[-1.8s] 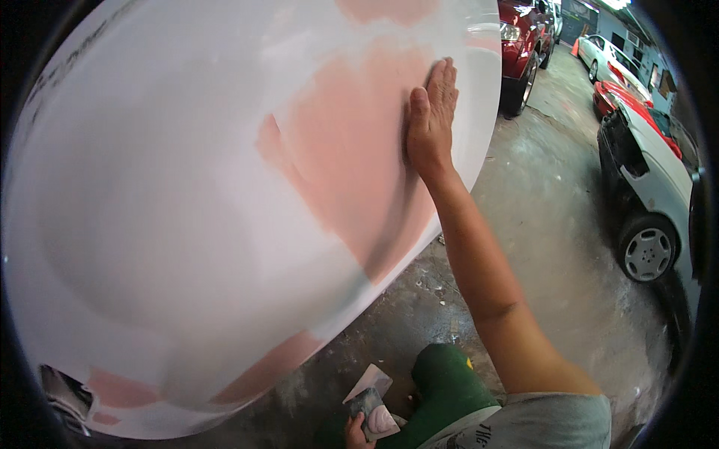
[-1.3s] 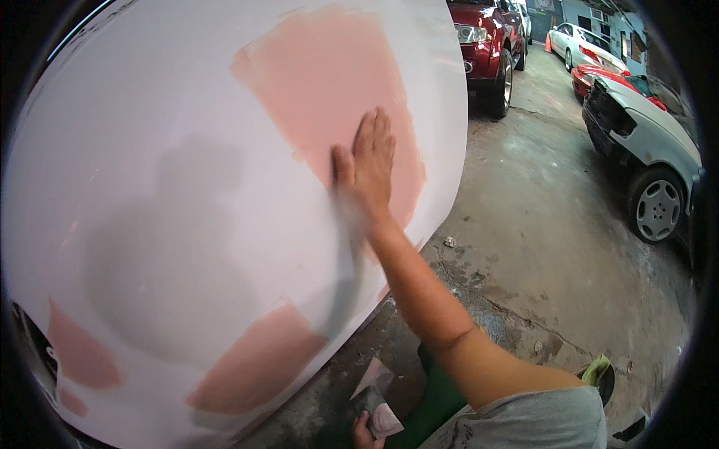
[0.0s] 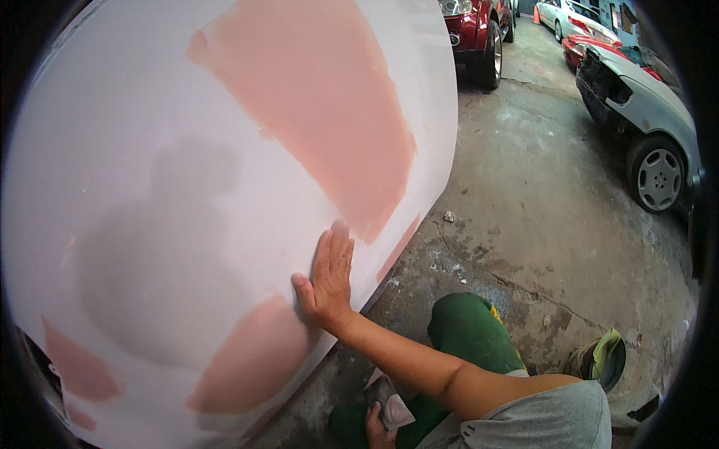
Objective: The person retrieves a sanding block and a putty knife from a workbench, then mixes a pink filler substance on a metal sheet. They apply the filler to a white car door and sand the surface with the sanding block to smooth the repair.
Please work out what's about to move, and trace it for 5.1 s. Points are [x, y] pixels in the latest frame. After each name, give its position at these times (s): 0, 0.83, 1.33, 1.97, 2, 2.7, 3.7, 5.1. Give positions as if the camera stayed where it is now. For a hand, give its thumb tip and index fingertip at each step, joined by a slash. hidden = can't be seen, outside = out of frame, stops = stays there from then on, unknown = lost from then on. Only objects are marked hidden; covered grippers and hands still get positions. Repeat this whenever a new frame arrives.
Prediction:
dark metal mixing sheet with pink filler: [389, 403] [380, 408] [385, 399] [381, 409] [381, 409] [385, 376] [339, 278] [380, 368]
light gray flat putty spreader: [377, 378] [377, 374] [382, 364] [374, 376] [374, 375] [372, 323] [429, 275] [307, 14]
left hand: [376, 404]/[381, 398] [368, 408]/[374, 402] [369, 403]/[374, 397] [369, 411]/[374, 404] [368, 411]/[374, 405] [379, 383]/[371, 369] [337, 304]/[306, 289] [373, 386]/[365, 377]
right hand: [298, 271]/[331, 227] [359, 148]/[393, 127] [337, 236]/[364, 199] [365, 64]/[395, 52] [356, 57]/[389, 45] [411, 298]/[384, 303] [444, 309]/[419, 308] [339, 11]/[294, 6]

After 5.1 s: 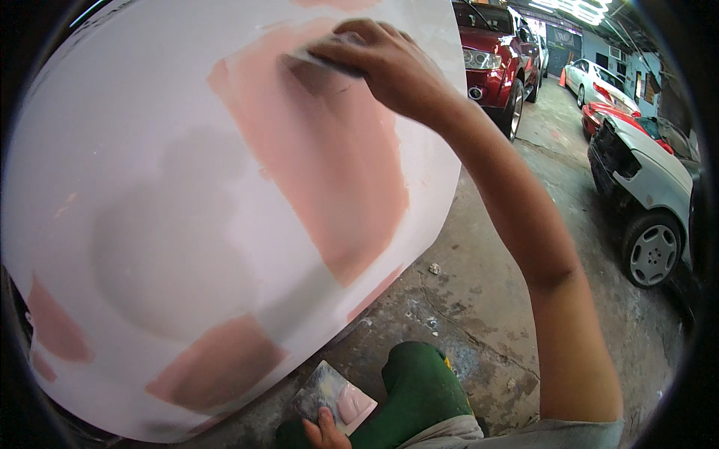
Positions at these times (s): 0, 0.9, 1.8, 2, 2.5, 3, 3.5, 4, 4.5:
dark metal mixing sheet with pink filler: [334, 401] [316, 393] [315, 282] [266, 299] [302, 332] [311, 337] [317, 329] [361, 295] [311, 283]
light gray flat putty spreader: [328, 58] [375, 200] [381, 303] [382, 242] [372, 199] [373, 187] [391, 256] [420, 289] [405, 284]
left hand: [324, 416]/[318, 406] [296, 394]/[283, 393] [306, 297]/[283, 284] [260, 315]/[235, 302] [285, 344]/[267, 330] [292, 348]/[276, 335] [298, 333]/[291, 326] [340, 290]/[339, 276] [302, 299]/[280, 288]
right hand: [360, 61]/[317, 48] [386, 220]/[360, 209] [399, 325]/[371, 324] [401, 266]/[369, 260] [384, 221]/[354, 214] [387, 209]/[357, 198] [399, 278]/[379, 268] [428, 306]/[410, 292] [417, 301]/[392, 297]

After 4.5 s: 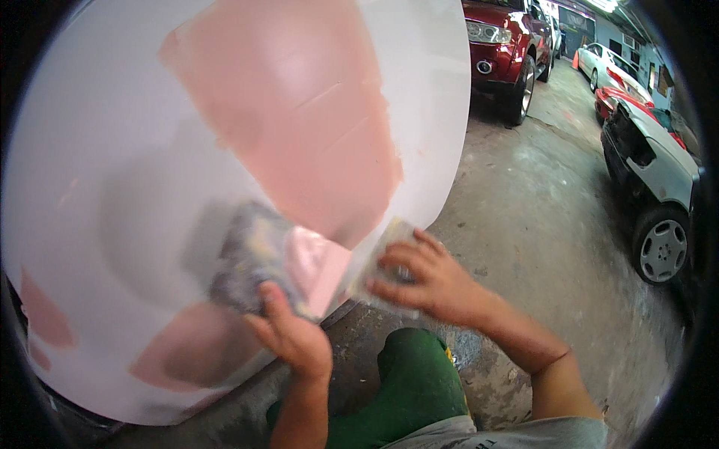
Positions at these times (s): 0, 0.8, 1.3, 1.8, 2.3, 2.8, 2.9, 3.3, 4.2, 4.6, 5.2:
dark metal mixing sheet with pink filler: [281, 264] [300, 303] [313, 305] [313, 304] [366, 268] [347, 247] [351, 248] [325, 238] [395, 306] [381, 305] [381, 309]
light gray flat putty spreader: [389, 267] [391, 173] [379, 92] [400, 195] [427, 294] [442, 262] [429, 262] [437, 229] outside [362, 67] outside
left hand: [267, 282]/[251, 270] [279, 315]/[267, 300] [292, 317]/[277, 301] [292, 313]/[282, 299] [351, 267]/[351, 254] [336, 261]/[319, 240] [343, 263]/[325, 239] [315, 261]/[300, 237] [385, 309]/[385, 293] [373, 309]/[371, 290] [371, 310]/[369, 292]
right hand: [402, 288]/[372, 283] [400, 193]/[374, 178] [400, 113]/[364, 94] [403, 214]/[382, 201] [426, 315]/[409, 293] [447, 291]/[424, 274] [438, 296]/[411, 282] [448, 252]/[423, 236] outside [378, 78]/[341, 60] outside

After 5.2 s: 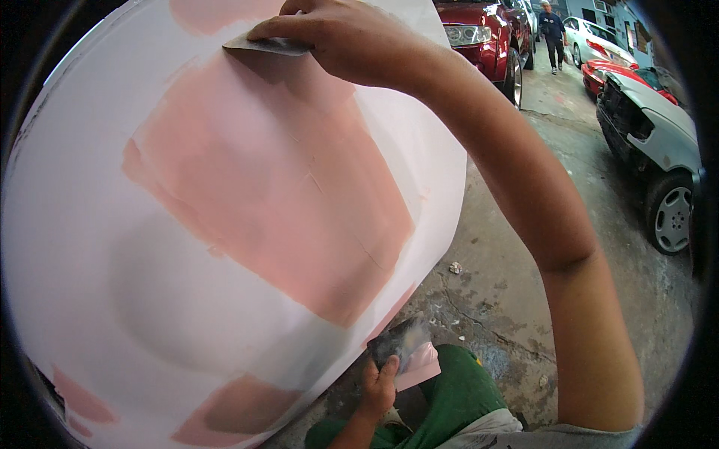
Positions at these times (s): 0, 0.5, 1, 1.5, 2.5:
dark metal mixing sheet with pink filler: [403, 356] [393, 352] [378, 356] [404, 307] [396, 341]
light gray flat putty spreader: [267, 44] [351, 139] [411, 257] [455, 328] [386, 136]
left hand: [394, 359]/[390, 340] [379, 360]/[371, 338] [363, 362]/[356, 341] [393, 306]/[392, 291] [382, 355]/[372, 339]
right hand: [307, 31]/[263, 30] [378, 155]/[333, 148] [422, 276]/[399, 271] [452, 345]/[441, 330] [414, 155]/[378, 135]

